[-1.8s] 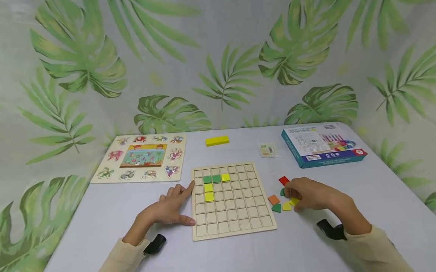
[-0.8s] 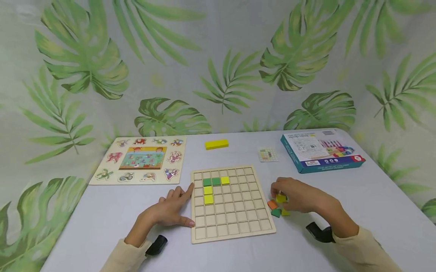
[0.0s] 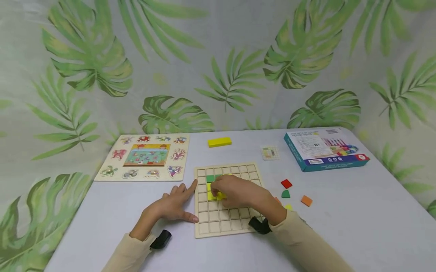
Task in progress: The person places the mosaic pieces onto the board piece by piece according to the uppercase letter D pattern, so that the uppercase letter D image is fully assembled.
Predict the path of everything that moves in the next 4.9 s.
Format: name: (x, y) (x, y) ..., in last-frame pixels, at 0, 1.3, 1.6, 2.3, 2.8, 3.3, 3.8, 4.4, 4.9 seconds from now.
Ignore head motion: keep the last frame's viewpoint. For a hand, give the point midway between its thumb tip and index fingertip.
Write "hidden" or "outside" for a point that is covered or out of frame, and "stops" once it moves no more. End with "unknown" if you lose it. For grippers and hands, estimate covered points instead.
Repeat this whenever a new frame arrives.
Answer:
yellow square tile: (221, 196) (213, 205) stops
right hand: (224, 198) (218, 210) (218, 210) (223, 214) (222, 215) (221, 215) (221, 216) (223, 213) (248, 208)

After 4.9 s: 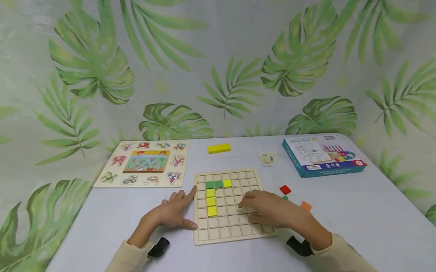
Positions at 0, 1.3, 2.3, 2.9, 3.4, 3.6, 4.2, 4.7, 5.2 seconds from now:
orange square tile: hidden (275, 207) (254, 202) (228, 209) (213, 216) (212, 221) (213, 217) stops
right hand: (247, 214) (276, 209) (255, 201) (230, 208) (215, 213) (215, 216) (244, 216) (300, 210) (306, 210)

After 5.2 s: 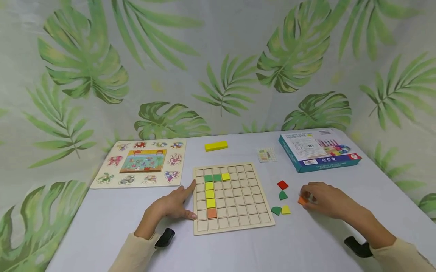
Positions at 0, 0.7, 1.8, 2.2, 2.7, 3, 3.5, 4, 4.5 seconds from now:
orange square tile: (302, 201) (279, 197) (226, 202) (223, 211) stops
right hand: (303, 204) (279, 200) (228, 203) (224, 212) (229, 215) (230, 216) (230, 216) stops

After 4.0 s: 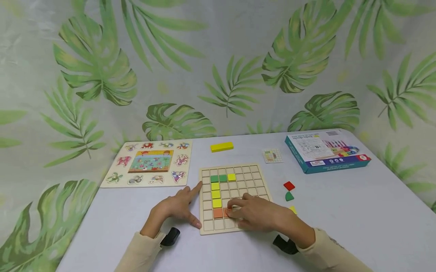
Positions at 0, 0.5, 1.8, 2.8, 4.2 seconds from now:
yellow quarter-circle tile: (293, 209) (293, 209) (291, 211) (290, 209) (257, 186)
right hand: (234, 217) (233, 218) (289, 215) (291, 212) (258, 188)

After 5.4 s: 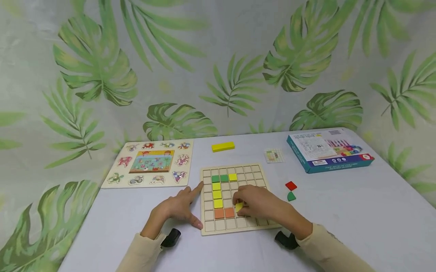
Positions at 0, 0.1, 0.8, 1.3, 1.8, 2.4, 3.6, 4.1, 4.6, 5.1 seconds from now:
green quarter-circle tile: (284, 210) (284, 210) (284, 210) (284, 210) (284, 210) (284, 210) (283, 202) (285, 200) (278, 195) (261, 196)
right hand: (239, 210) (239, 209) (246, 216) (246, 218) (259, 213) (281, 206) (284, 205) (284, 203) (279, 198) (263, 198)

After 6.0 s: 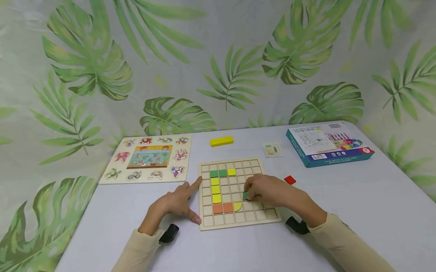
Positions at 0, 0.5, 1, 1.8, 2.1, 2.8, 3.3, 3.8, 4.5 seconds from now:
right hand: (252, 201) (251, 201) (248, 205) (248, 204) (250, 202) (252, 201) (256, 195) (283, 183) (292, 180)

